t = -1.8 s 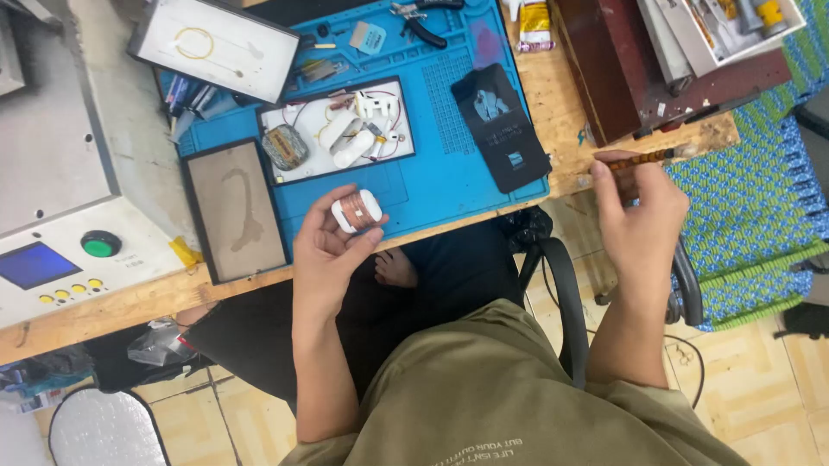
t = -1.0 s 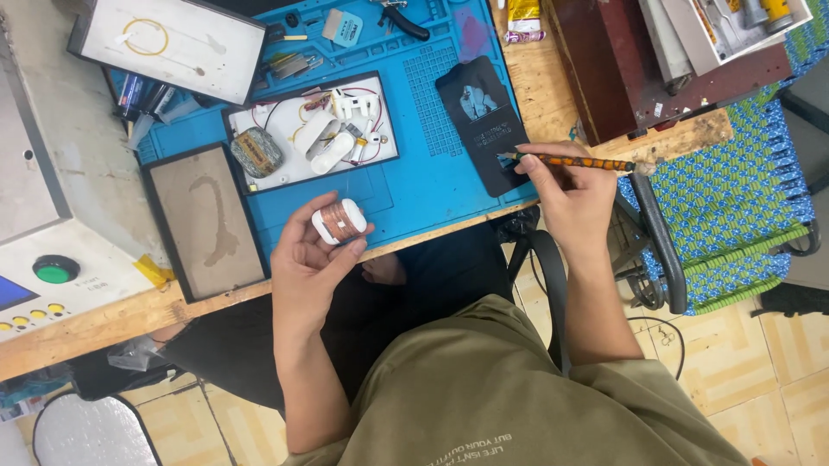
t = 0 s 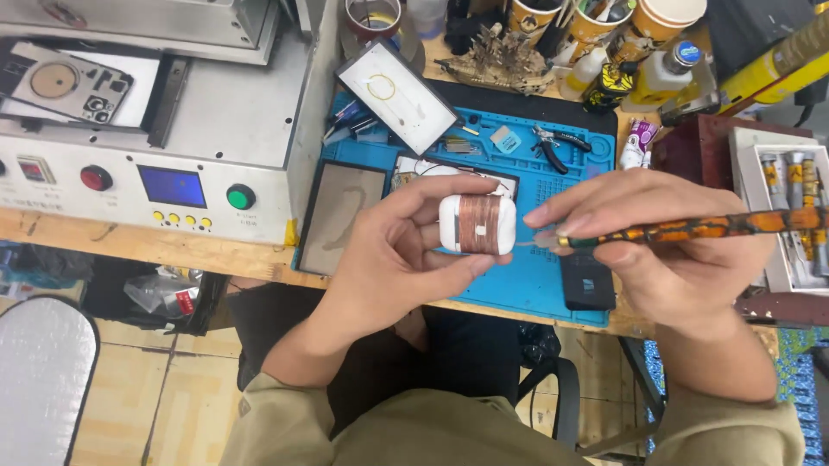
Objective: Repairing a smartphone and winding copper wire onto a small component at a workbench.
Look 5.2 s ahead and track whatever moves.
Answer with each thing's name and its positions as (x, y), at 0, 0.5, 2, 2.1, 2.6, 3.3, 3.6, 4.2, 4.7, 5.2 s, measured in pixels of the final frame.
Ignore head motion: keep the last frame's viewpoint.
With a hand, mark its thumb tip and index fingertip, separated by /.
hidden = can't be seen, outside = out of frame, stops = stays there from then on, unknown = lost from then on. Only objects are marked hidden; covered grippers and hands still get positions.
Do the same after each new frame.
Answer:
white earbud case wrapped in copper wire: (478, 224) (458, 233) (448, 234) (447, 234) (446, 235) (441, 232) (442, 233) (459, 240) stops
craft knife with orange and black handle: (706, 228) (638, 276) (609, 305) (606, 310) (598, 313) (597, 307) (660, 308) (567, 230) stops
left hand: (488, 270)/(491, 189) (466, 265)/(469, 203) (464, 264)/(463, 208) (462, 264)/(463, 209) (459, 265)/(464, 212) (455, 259)/(460, 211) (453, 259)/(461, 210) (470, 267)/(459, 212) (472, 267)/(461, 219) (471, 269)/(470, 221)
right hand: (600, 251)/(571, 228) (569, 288)/(539, 262) (546, 316)/(518, 267) (539, 317)/(516, 268) (537, 322)/(514, 269) (534, 312)/(515, 266) (592, 275)/(540, 279) (503, 252)/(540, 207) stops

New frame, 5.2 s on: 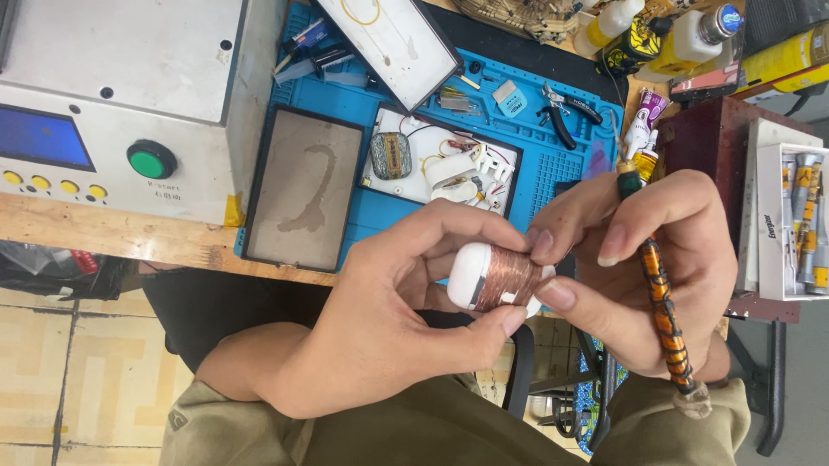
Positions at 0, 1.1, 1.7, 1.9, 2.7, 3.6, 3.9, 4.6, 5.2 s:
white earbud case wrapped in copper wire: (500, 280) (496, 277) (440, 197) (440, 174) (496, 221) (539, 313) stops
craft knife with orange and black handle: (658, 285) (656, 284) outside (744, 311) (633, 316) (705, 452) (695, 451) (693, 446) (702, 447)
left hand: (519, 319)/(518, 250) (519, 317)/(522, 249) (467, 222)/(451, 164) (461, 194)/(449, 141) (516, 245)/(508, 192) (557, 350)/(565, 293) (557, 346)/(570, 294) stops
right hand: (554, 288)/(622, 245) (551, 294)/(625, 248) outside/(757, 178) (730, 258)/(718, 254) (597, 280)/(593, 276) (653, 441)/(634, 388) (626, 424)/(608, 377) (628, 426)/(603, 365) (630, 430)/(609, 371)

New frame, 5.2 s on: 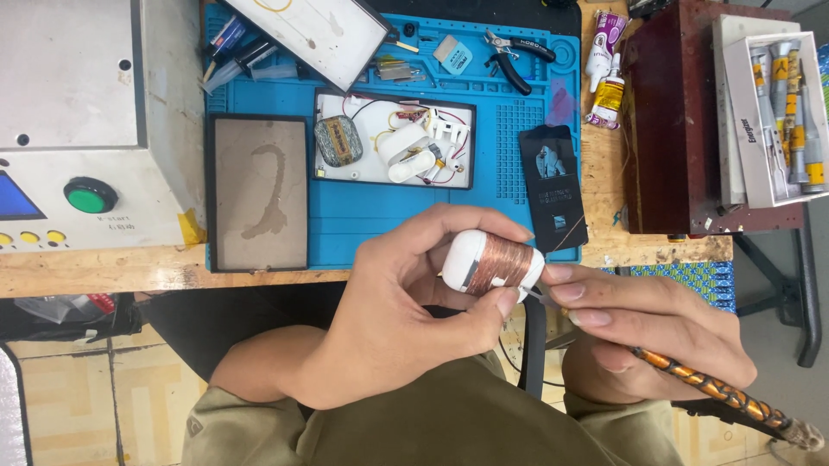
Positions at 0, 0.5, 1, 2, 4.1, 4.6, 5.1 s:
white earbud case wrapped in copper wire: (494, 265) (490, 267) (486, 270) (356, 288) hidden hidden hidden
craft knife with orange and black handle: (680, 371) (674, 369) (695, 328) (737, 200) (647, 211) (652, 218) (685, 193)
left hand: (514, 301)/(521, 242) (511, 303)/(518, 246) (504, 303)/(515, 245) (388, 306)/(364, 251) unknown
right hand: (608, 368)/(583, 313) (602, 361)/(588, 311) (689, 327)/(661, 292) (707, 160)/(690, 135) (593, 214)/(595, 166) (577, 215)/(582, 164) (624, 165)/(618, 149)

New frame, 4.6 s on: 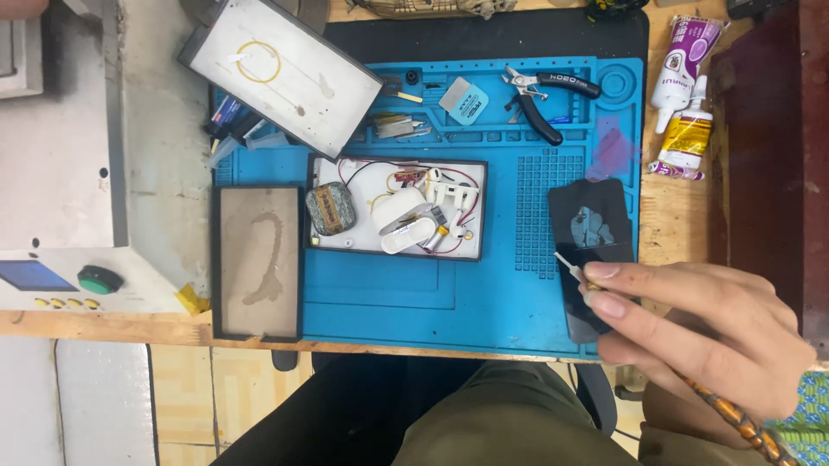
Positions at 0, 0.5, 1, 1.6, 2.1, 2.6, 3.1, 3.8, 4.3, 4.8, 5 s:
white earbud case wrapped in copper wire: hidden hidden outside (451, 394) (503, 377) (507, 379) (495, 343) (494, 330) (487, 339) (299, 133) (375, 210)
craft knife with orange and black handle: (706, 395) (753, 389) outside (596, 415) (600, 409) (599, 429) (603, 423) (604, 430) outside (637, 290) (629, 238)
right hand: (601, 351)/(600, 297) (643, 335)/(636, 307) outside (583, 384)/(586, 362) (600, 390)/(606, 402) (597, 404)/(608, 423) (600, 399)/(614, 424) (606, 410)/(600, 425) outside (552, 214)/(564, 258) (559, 173)/(580, 230)

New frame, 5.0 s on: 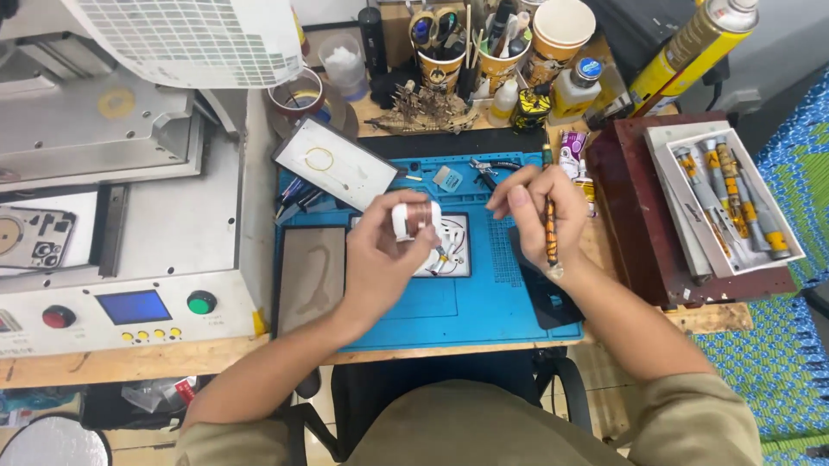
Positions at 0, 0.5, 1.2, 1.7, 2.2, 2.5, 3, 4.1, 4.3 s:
white earbud case wrapped in copper wire: (416, 220) (425, 230) (434, 236) (439, 239) (444, 242) (439, 248) (426, 240) stops
craft knife with orange and black handle: (551, 214) (625, 202) (617, 330) (610, 327) (634, 328) (636, 279) (558, 284) (552, 293) (547, 294)
left hand: (432, 229)/(423, 196) (439, 241)/(430, 217) (447, 245)/(440, 221) (453, 251)/(445, 223) (456, 258)/(455, 228) (448, 270)/(455, 230) (434, 254)/(442, 223) stops
right hand: (513, 184)/(528, 217) (658, 187)/(599, 178) (571, 300)/(568, 301) (569, 297)/(566, 296) (589, 297)/(590, 289) (580, 287)/(563, 267) (513, 303)/(492, 272) (498, 299)/(497, 279) (494, 301)/(490, 278)

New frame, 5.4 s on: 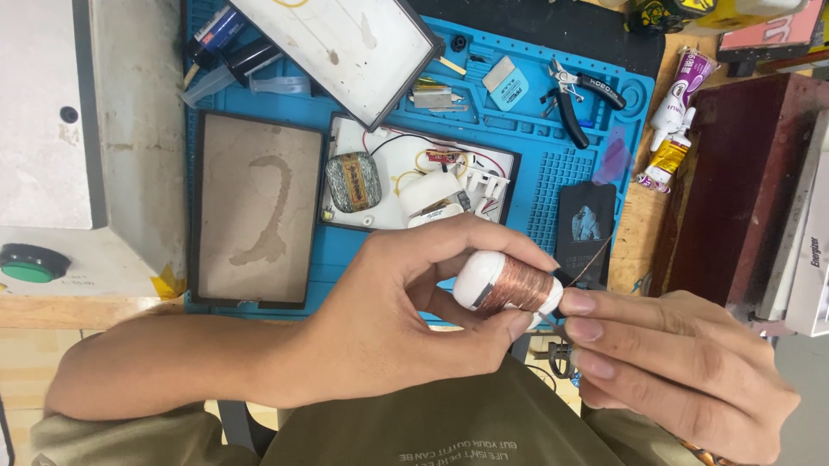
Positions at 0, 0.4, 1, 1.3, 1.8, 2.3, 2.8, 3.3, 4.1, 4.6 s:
white earbud case wrapped in copper wire: (508, 286) (503, 287) (496, 280) (498, 275) (498, 274) (497, 275) (498, 271) (498, 270) (502, 280) (511, 283)
craft knife with orange and black handle: (706, 456) (712, 450) (697, 442) (694, 438) (693, 438) (698, 433) (700, 424) (694, 425) (733, 383) (673, 286)
left hand: (523, 321)/(548, 265) (521, 320)/(544, 267) (515, 311)/(539, 263) (517, 304)/(538, 260) (519, 304)/(538, 256) (516, 306)/(537, 259) (519, 303)/(535, 252) (520, 301)/(536, 250) (519, 311)/(542, 257) (532, 310)/(549, 268)
right hand: (592, 395)/(585, 365) (605, 398)/(586, 364) (595, 387)/(578, 356) (576, 374)/(576, 348) (576, 375)/(573, 345) (580, 369)/(578, 345) (582, 368)/(587, 337) (577, 367)/(584, 334) (682, 338)/(632, 305) (572, 298)/(645, 284)

